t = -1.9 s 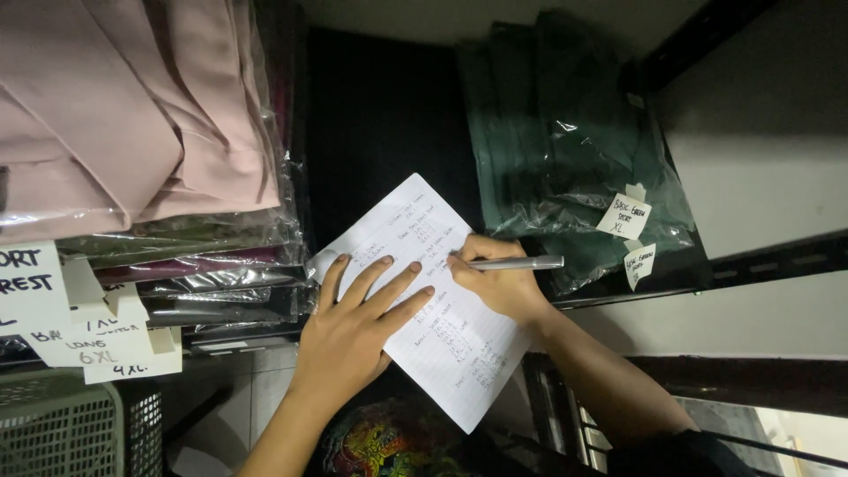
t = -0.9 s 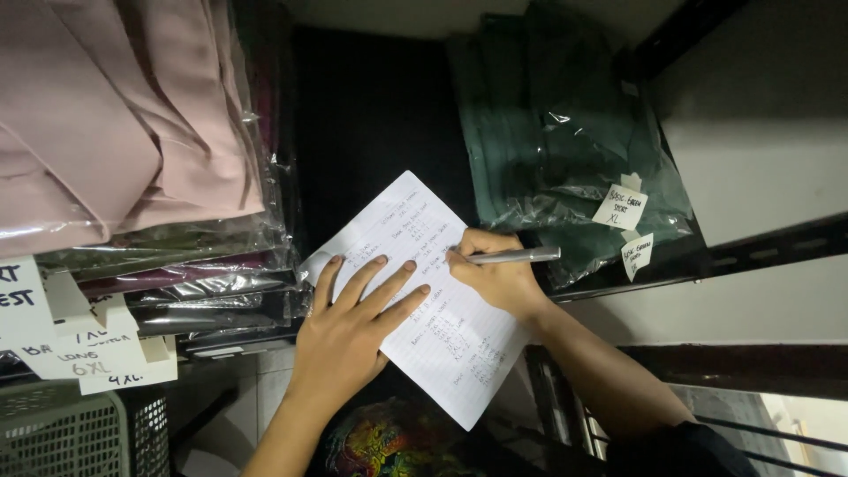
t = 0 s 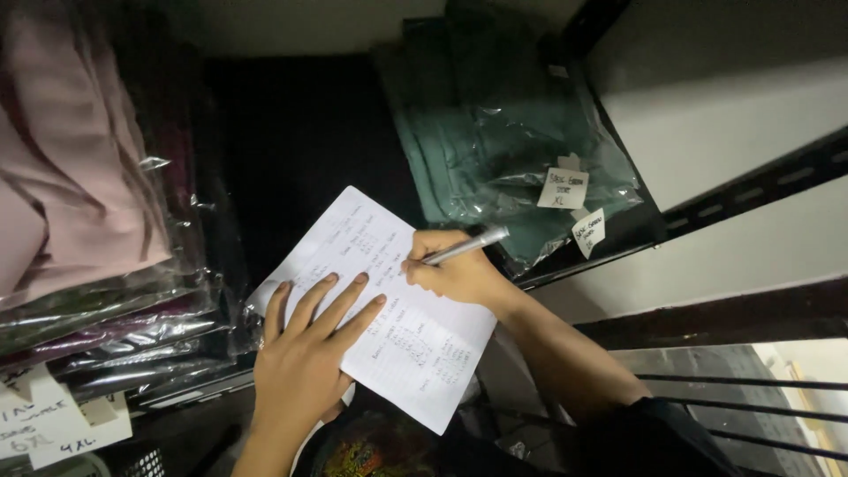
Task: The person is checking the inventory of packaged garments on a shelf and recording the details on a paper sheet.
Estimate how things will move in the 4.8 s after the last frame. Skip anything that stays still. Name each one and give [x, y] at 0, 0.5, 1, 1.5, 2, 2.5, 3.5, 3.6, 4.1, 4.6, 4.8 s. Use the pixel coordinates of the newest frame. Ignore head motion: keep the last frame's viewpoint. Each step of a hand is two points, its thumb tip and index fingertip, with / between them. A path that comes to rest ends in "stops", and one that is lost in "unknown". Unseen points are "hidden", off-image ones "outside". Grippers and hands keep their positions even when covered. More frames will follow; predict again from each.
silver pen: [462, 248] [461, 265] [457, 254] [458, 257] [458, 258] [461, 254] [463, 251] [465, 254] [506, 252] [496, 248] [496, 249]
left hand: [342, 337]/[379, 299] [365, 337]/[384, 301] [353, 346]/[382, 302] [338, 342]/[381, 300] [344, 338]/[381, 300] [354, 338]/[380, 300] [346, 338]/[381, 300] [345, 335]/[381, 301] [349, 337]/[385, 298] [399, 377]/[387, 296] [405, 393]/[390, 290]
right hand: [406, 270]/[423, 277] [405, 272]/[421, 282] [399, 272]/[426, 279] [397, 276]/[424, 283] [400, 270]/[427, 280] [403, 268]/[428, 279] [405, 265]/[429, 276] [405, 264]/[428, 275] [461, 215]/[437, 226] [444, 227]/[430, 261] [445, 227]/[430, 258]

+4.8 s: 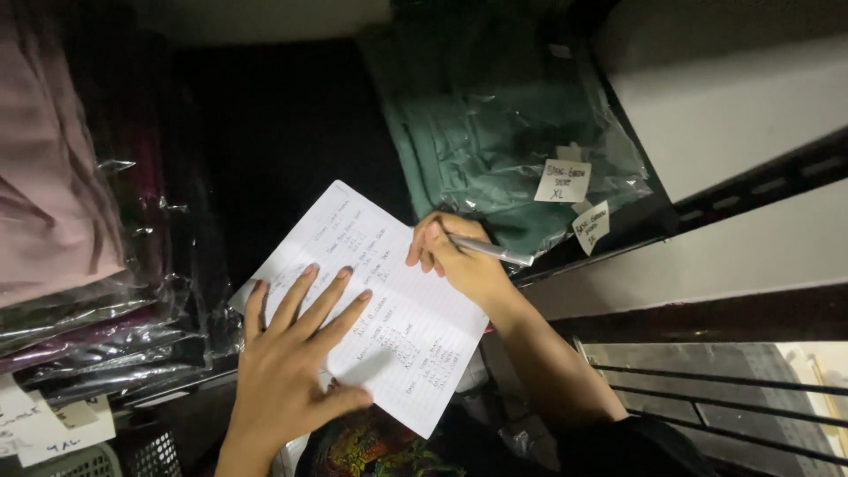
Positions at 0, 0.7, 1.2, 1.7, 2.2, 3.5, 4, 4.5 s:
silver pen: [482, 248] [583, 247] [610, 153] [597, 188] [583, 223] hidden hidden hidden
white lined notebook: [366, 307] [366, 307] [366, 307] [366, 307] [366, 307] hidden hidden outside
bundle of bagged green shirts tagged XL: [510, 113] [510, 113] [523, 79] [549, 25] [526, 106] [528, 132] [508, 128] outside
left hand: [380, 400]/[369, 292] [353, 319]/[358, 271] [357, 322]/[363, 272] [355, 322]/[361, 272] [361, 332]/[373, 283] unknown
right hand: [426, 225]/[414, 257] [505, 215]/[529, 194] [564, 131]/[583, 99] [623, 5]/outside [542, 228]/[560, 158] [585, 104]/[615, 115] [625, 45]/[607, 28] outside

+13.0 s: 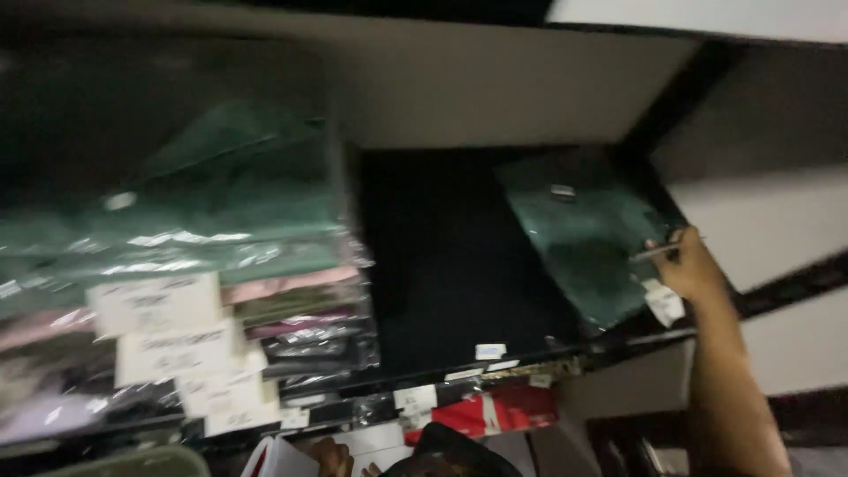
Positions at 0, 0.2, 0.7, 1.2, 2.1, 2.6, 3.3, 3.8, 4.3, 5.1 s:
silver pen: [659, 250] [638, 259] [588, 279] [532, 420] [630, 340] [498, 233] [551, 340] [548, 329] [542, 317] [536, 320]
white lined notebook: hidden hidden hidden [374, 385] [534, 382] [477, 318] [447, 337] [465, 358] stops
bagged green shirt tagged 2XL: [592, 238] [578, 233] [539, 219] [549, 213] stops
right hand: [650, 246]/[674, 245] [642, 262]/[655, 253] [592, 260]/[604, 264] [498, 396]/[521, 379] [589, 326]/[589, 302] [469, 253]/[489, 214] [503, 321]/[490, 328] [493, 331]/[496, 325] [488, 318]/[504, 332] [484, 320]/[505, 335]

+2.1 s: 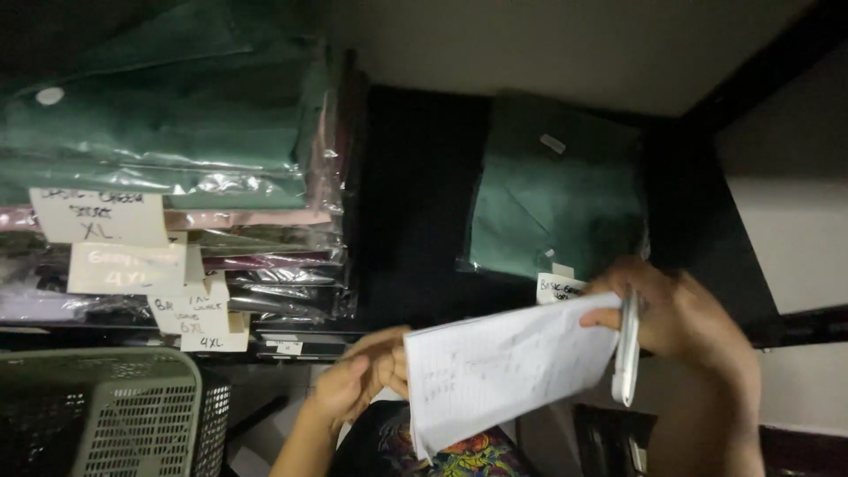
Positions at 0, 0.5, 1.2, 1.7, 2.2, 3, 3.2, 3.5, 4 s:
silver pen: [629, 344] [497, 200] [540, 328] [540, 316] [536, 301] [529, 303] [530, 304] [543, 304] [533, 303]
white lined notebook: [510, 367] [460, 290] [433, 302] [447, 327] stops
left hand: [370, 364]/[432, 347] [410, 347]/[431, 344] [414, 371]/[425, 366] [431, 364]/[414, 380] [425, 336]/[426, 312] [424, 339]/[435, 319] stops
right hand: [586, 321]/[594, 295] [461, 217]/[490, 176] [493, 297]/[477, 302] [480, 305]/[485, 300] [478, 292]/[491, 309] [473, 293]/[492, 313] [475, 293]/[489, 313] [483, 290]/[495, 310] [478, 293]/[498, 313]

